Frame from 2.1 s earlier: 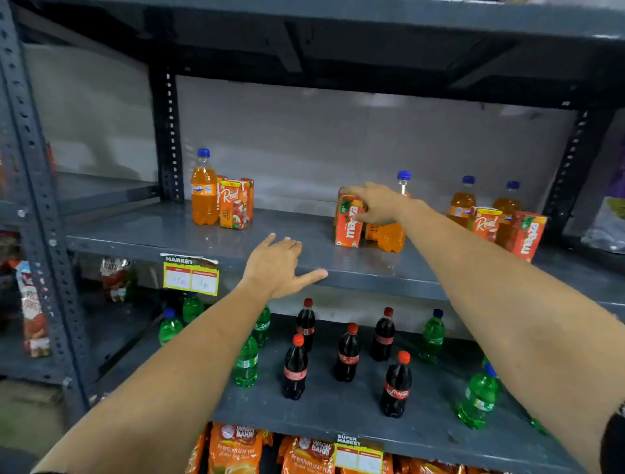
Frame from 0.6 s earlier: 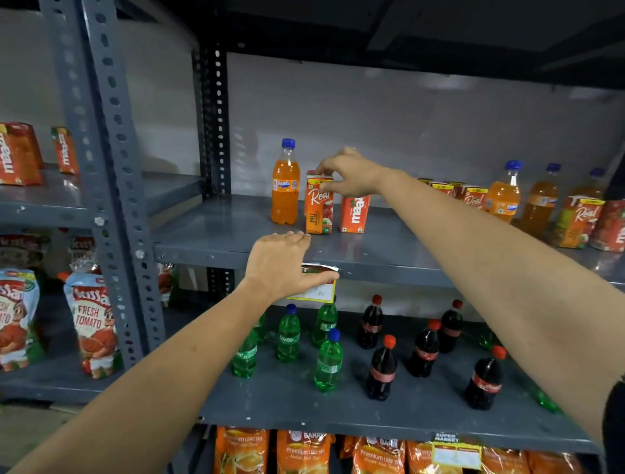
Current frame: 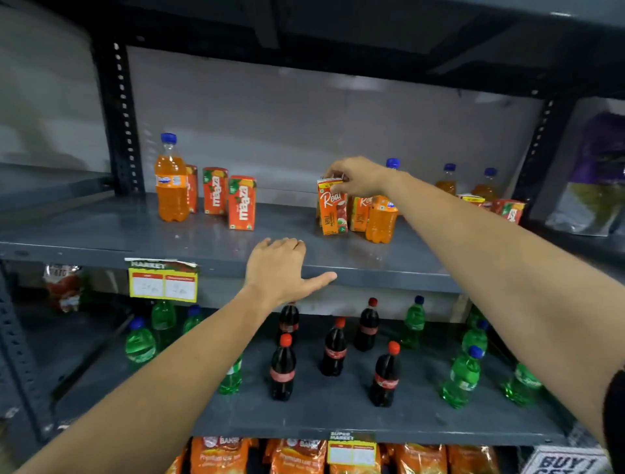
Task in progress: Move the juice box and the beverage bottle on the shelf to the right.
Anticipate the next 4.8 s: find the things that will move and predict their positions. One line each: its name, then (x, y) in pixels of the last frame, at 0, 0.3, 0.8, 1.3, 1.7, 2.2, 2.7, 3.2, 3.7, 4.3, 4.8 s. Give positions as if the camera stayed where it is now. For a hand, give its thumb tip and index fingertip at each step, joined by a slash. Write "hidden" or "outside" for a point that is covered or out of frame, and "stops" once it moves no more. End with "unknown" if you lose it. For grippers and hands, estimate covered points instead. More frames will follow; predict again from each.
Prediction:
orange Real juice box: (472, 200) (472, 200) (472, 200) (472, 200) (470, 221) (415, 218) stops
orange Fanta bottle with blue cap: (384, 210) (384, 210) (384, 210) (384, 210) (384, 210) (384, 210) (389, 206) (460, 213) (468, 211) stops
red Maaza juice box: (509, 211) (509, 211) (509, 211) (509, 211) (509, 211) (509, 211) (509, 211) (509, 211) (509, 211) (510, 226) (401, 231)
left hand: (332, 271)/(295, 251) (330, 274)/(294, 257) (389, 278)/(344, 251) (471, 282)/(420, 258) (468, 281)/(420, 254) (422, 274)/(370, 258) (420, 272)/(369, 255) (471, 280)/(418, 259) (481, 278)/(425, 259) (408, 276)/(358, 241) (284, 273)/(247, 246)
right hand: (332, 190)/(329, 178) (343, 197)/(341, 180) (387, 173)/(388, 157) (483, 214)/(461, 194) (472, 207)/(459, 195) (416, 201)/(412, 189) (391, 172)/(385, 163) (468, 176)/(458, 171) (485, 185)/(478, 165) (526, 217)/(504, 203) (406, 213)/(383, 199)

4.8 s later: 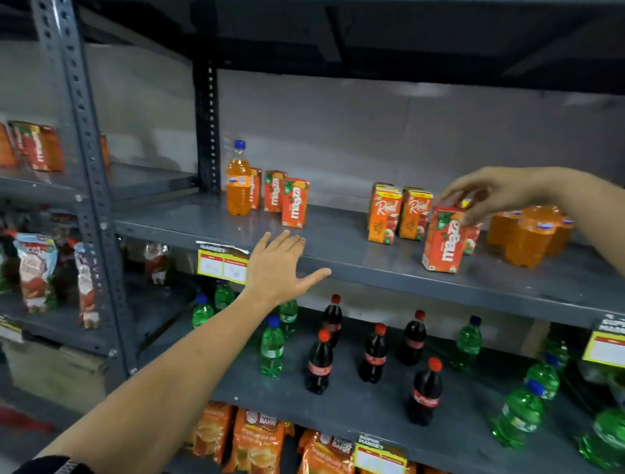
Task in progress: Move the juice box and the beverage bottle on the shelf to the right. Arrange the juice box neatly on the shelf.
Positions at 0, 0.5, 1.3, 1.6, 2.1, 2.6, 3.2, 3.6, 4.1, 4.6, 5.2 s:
red Maaza juice box: (445, 239) (241, 193) (255, 203) stops
orange Fanta bottle with blue cap: (238, 182) (238, 182) (239, 181) (228, 182) (253, 193) (476, 236) (623, 233) (608, 239) (597, 242) stops
left hand: (322, 268)/(294, 242) (222, 249)/(216, 219) (224, 247)/(216, 226) (223, 246)/(214, 227) (240, 256)/(225, 235) (433, 298)/(397, 272) (516, 299)/(466, 273) (512, 299)/(469, 274) (470, 293)/(440, 266) (260, 234)/(251, 242) (259, 216)/(246, 198)
right hand: (451, 221)/(428, 205) (260, 179)/(250, 166) (230, 152)/(231, 144) (223, 148)/(223, 142) (257, 148)/(254, 143) (495, 185)/(480, 177) outside outside/(621, 192) (600, 180)/(602, 175) (365, 182)/(369, 179) (293, 207)/(309, 190)

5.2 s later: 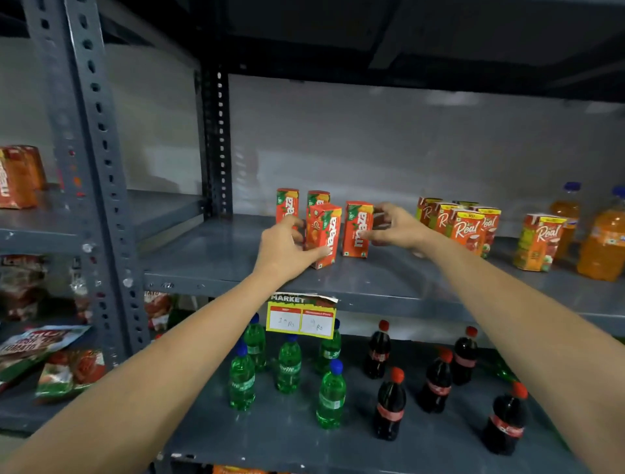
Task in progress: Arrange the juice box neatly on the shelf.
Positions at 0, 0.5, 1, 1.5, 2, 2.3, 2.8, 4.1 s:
red Maaza juice box: (358, 230) (326, 224) (315, 223) stops
orange Real juice box: (539, 242) (539, 242) (539, 242) (539, 242) (539, 242) (539, 242) (539, 242) (498, 241)
red Maaza juice box: (323, 236) (279, 221) stops
left hand: (330, 251)/(307, 229) (276, 233)/(269, 219) (279, 224)/(274, 207) (284, 220)/(280, 200) (284, 222)/(278, 201) (274, 201)/(253, 188) (418, 241)/(397, 207) (471, 240)/(460, 207)
right hand: (359, 235)/(366, 212) (326, 227)/(332, 211) (318, 220)/(326, 204) (319, 227)/(324, 208) (319, 224)/(325, 208) (354, 230)/(369, 229) (501, 241)/(513, 225) (503, 241)/(509, 211)

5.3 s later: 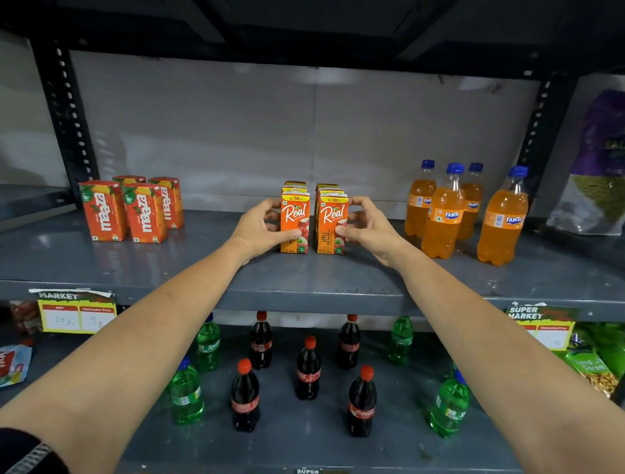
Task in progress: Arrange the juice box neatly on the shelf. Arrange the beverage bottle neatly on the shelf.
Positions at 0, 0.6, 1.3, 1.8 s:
left hand: (301, 231)/(285, 204) (302, 234)/(278, 202) (460, 235)/(419, 199) (467, 231)/(435, 201)
right hand: (333, 227)/(343, 203) (386, 238)/(397, 224) (498, 242)/(510, 213) (496, 237)/(500, 217)

